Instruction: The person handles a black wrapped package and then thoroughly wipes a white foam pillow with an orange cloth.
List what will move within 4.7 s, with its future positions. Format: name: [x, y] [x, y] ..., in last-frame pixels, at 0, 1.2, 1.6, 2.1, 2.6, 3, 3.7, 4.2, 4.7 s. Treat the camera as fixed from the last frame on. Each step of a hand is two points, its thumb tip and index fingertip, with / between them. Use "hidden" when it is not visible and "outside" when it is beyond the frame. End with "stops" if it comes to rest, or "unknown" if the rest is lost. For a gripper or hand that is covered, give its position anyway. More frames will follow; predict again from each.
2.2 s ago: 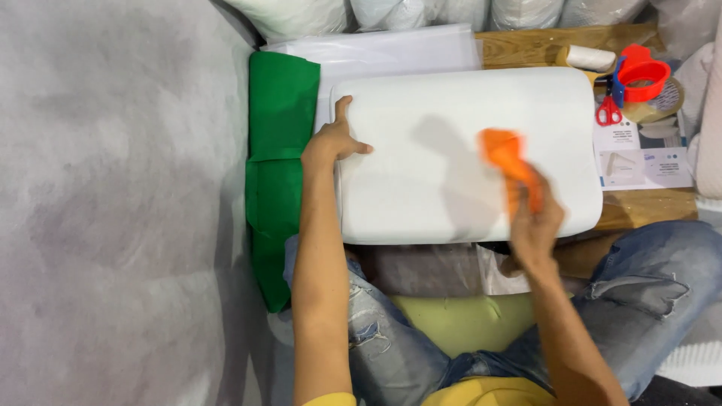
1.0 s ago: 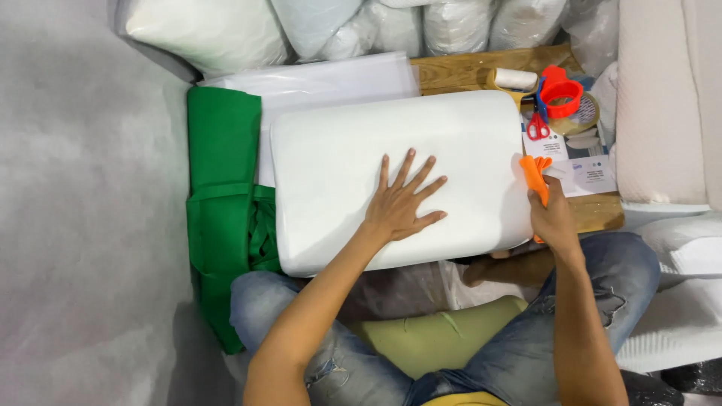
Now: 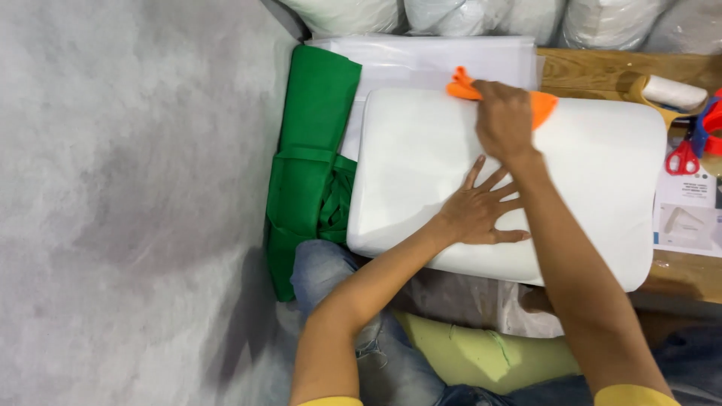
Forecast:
white foam pillow: [507, 185] [502, 186] [500, 187] [492, 191] [493, 195] [527, 228] [470, 211] [471, 207] [470, 205]
orange cloth: [472, 89] [325, 246] [378, 222] [620, 284] [545, 286] [684, 234] [590, 148] [415, 75] [451, 65]
left hand: [528, 238]/[540, 198] [520, 277]/[534, 225] [509, 262]/[535, 226] [439, 119]/[426, 76] [460, 108]/[420, 111] [449, 164]/[404, 180] [446, 203]/[423, 212] [490, 196]/[485, 157] [492, 197]/[487, 153]
right hand: [489, 102]/[472, 84] [348, 233]/[327, 231] [390, 222]/[371, 206] [642, 287]/[640, 270] [545, 265]/[547, 265] [644, 223]/[680, 209] [563, 155]/[608, 145] [441, 96]/[435, 75] [470, 79]/[450, 61]

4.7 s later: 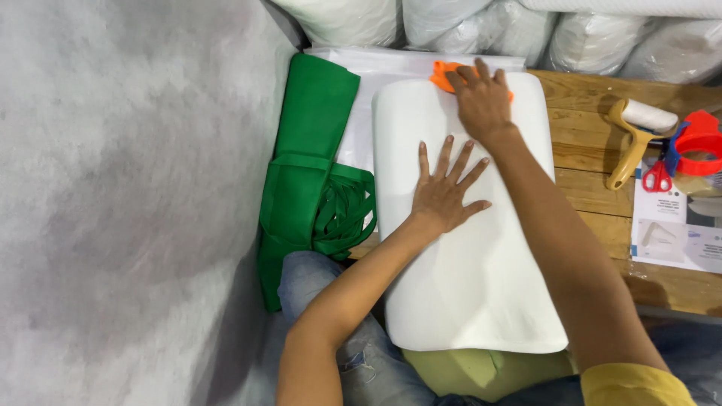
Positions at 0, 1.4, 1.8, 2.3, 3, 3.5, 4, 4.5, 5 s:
white foam pillow: [468, 211] [470, 210] [471, 209] [469, 212] [474, 211] [467, 212] [466, 215] [500, 209] [490, 194]
orange cloth: [449, 77] [596, 173] [525, 101] [548, 283] [523, 109] [562, 318] [556, 361] [613, 311] [652, 148]
left hand: [490, 203]/[484, 161] [495, 202]/[485, 158] [491, 160]/[482, 121] [494, 159]/[484, 120] [494, 161]/[486, 122] [496, 161]/[484, 123] [417, 92]/[391, 58] [413, 90]/[393, 100] [375, 208]/[364, 218]
right hand: [467, 91]/[449, 72] [609, 200]/[611, 179] [549, 130]/[531, 108] [573, 299]/[552, 286] [547, 129]/[531, 111] [596, 326]/[573, 311] [564, 356]/[556, 350] [620, 323]/[630, 323] [658, 158]/[668, 147]

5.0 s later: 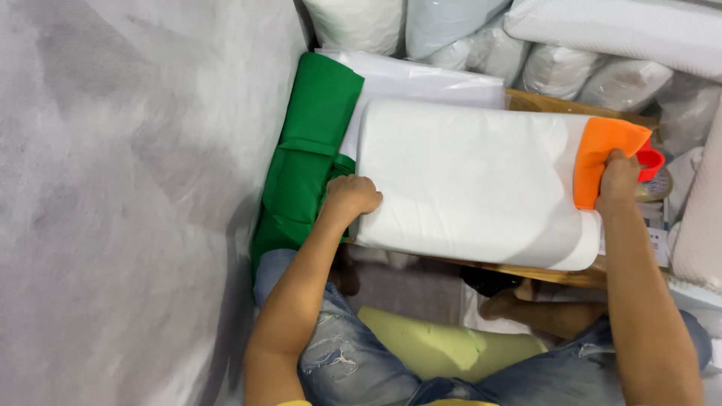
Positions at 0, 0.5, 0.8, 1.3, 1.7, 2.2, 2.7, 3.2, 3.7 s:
white foam pillow: [476, 184] [475, 175] [476, 175] [479, 177] [475, 179] [476, 179] [473, 181] [493, 181] [491, 178]
orange cloth: [604, 152] [449, 80] [430, 110] [589, 114] [446, 159] [556, 172] [625, 232] [565, 130] [576, 254]
left hand: [375, 189]/[363, 200] [453, 166]/[437, 129] [447, 165]/[421, 132] [447, 165]/[423, 130] [423, 179]/[409, 118] [424, 182]/[409, 118] [419, 183]/[412, 118] [524, 248]/[536, 195] [525, 243]/[531, 194]
right hand: [608, 160]/[615, 152] [465, 107]/[463, 84] [442, 128]/[426, 113] [596, 138]/[603, 111] [456, 172]/[442, 163] [561, 205]/[556, 180] [624, 256]/[632, 241] [584, 152]/[574, 130] [599, 268]/[587, 253]

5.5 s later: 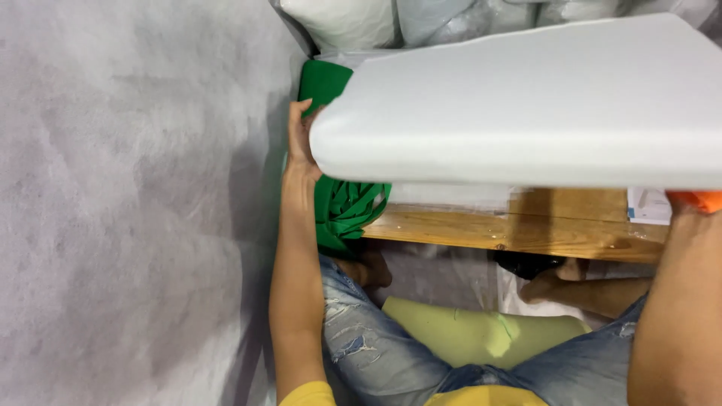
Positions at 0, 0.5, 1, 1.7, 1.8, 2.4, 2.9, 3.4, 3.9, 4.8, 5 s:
white foam pillow: [525, 113] [497, 169] [486, 167] [484, 167] [484, 166] [488, 168] [487, 166] [490, 167] stops
orange cloth: hidden [660, 174] [594, 168] [463, 197] [463, 202] [681, 217] [510, 172] [572, 122] [576, 125] [624, 81] [616, 91]
left hand: [320, 116]/[329, 109] [369, 167]/[347, 149] [426, 160]/[428, 145] [437, 174]/[445, 154] [439, 175]/[445, 154] [446, 175]/[455, 150] [452, 137]/[452, 111] [448, 122]/[445, 97] [444, 123]/[440, 95] [455, 123]/[446, 93] [503, 169]/[506, 125]

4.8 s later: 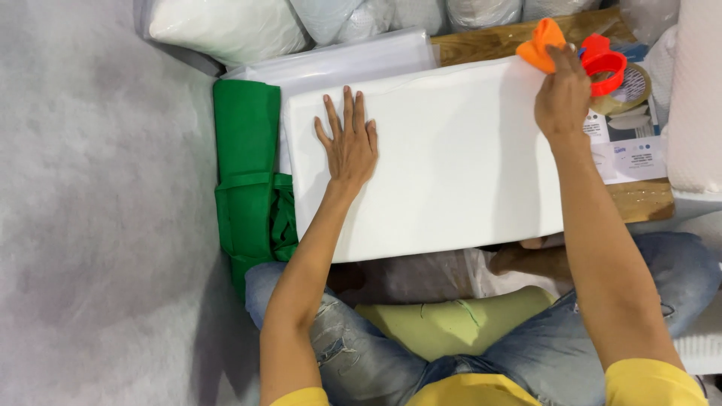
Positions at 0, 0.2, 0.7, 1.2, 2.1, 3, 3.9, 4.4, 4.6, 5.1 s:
white foam pillow: [426, 158] [426, 160] [422, 158] [427, 158] [391, 188] [414, 190] [418, 191] [413, 191] [416, 188] [411, 191]
orange cloth: [541, 46] [536, 58] [566, 216] [606, 164] [456, 315] [404, 182] [383, 170] [464, 69] [381, 120] [411, 37]
left hand: [379, 123]/[363, 92] [436, 163]/[429, 117] [440, 166]/[430, 120] [330, 126]/[292, 124] [311, 87]/[323, 74] [366, 192]/[355, 118] [362, 210]/[355, 124] stops
right hand: [558, 79]/[547, 46] [554, 91]/[545, 57] [586, 236]/[569, 202] [614, 174]/[618, 162] [470, 300]/[477, 314] [420, 212]/[399, 194] [384, 189]/[370, 178] [471, 104]/[464, 83] [387, 135]/[373, 122] [435, 68]/[419, 43]

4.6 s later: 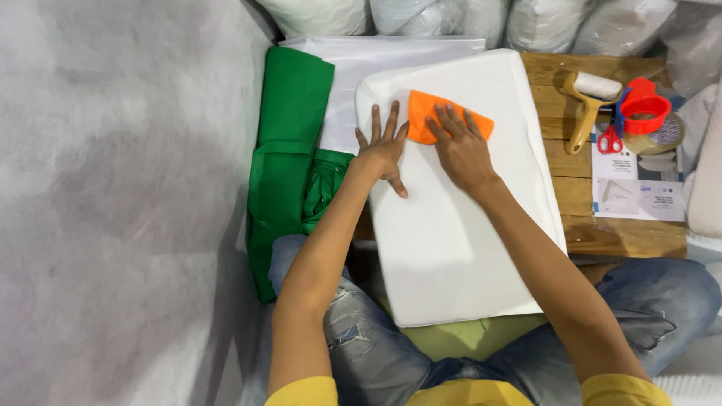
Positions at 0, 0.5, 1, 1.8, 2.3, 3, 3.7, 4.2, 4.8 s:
white foam pillow: [460, 188] [457, 190] [462, 189] [460, 192] [461, 195] [468, 161] [454, 192] [427, 180] [446, 180]
orange cloth: [440, 116] [488, 42] [523, 54] [549, 250] [604, 202] [544, 218] [471, 273] [436, 262] [474, 217]
left hand: [404, 200]/[409, 121] [404, 199]/[415, 116] [403, 198]/[415, 115] [486, 209]/[485, 151] [426, 143]/[393, 125] [423, 132]/[388, 88] [459, 145]/[471, 139] [443, 169]/[432, 142] [439, 217]/[436, 169]
right hand: [442, 132]/[433, 117] [504, 76]/[496, 49] [536, 84]/[525, 67] [583, 262]/[561, 248] [613, 219]/[619, 208] [552, 227]/[547, 211] [477, 285]/[480, 278] [446, 271]/[446, 262] [465, 245]/[462, 224]

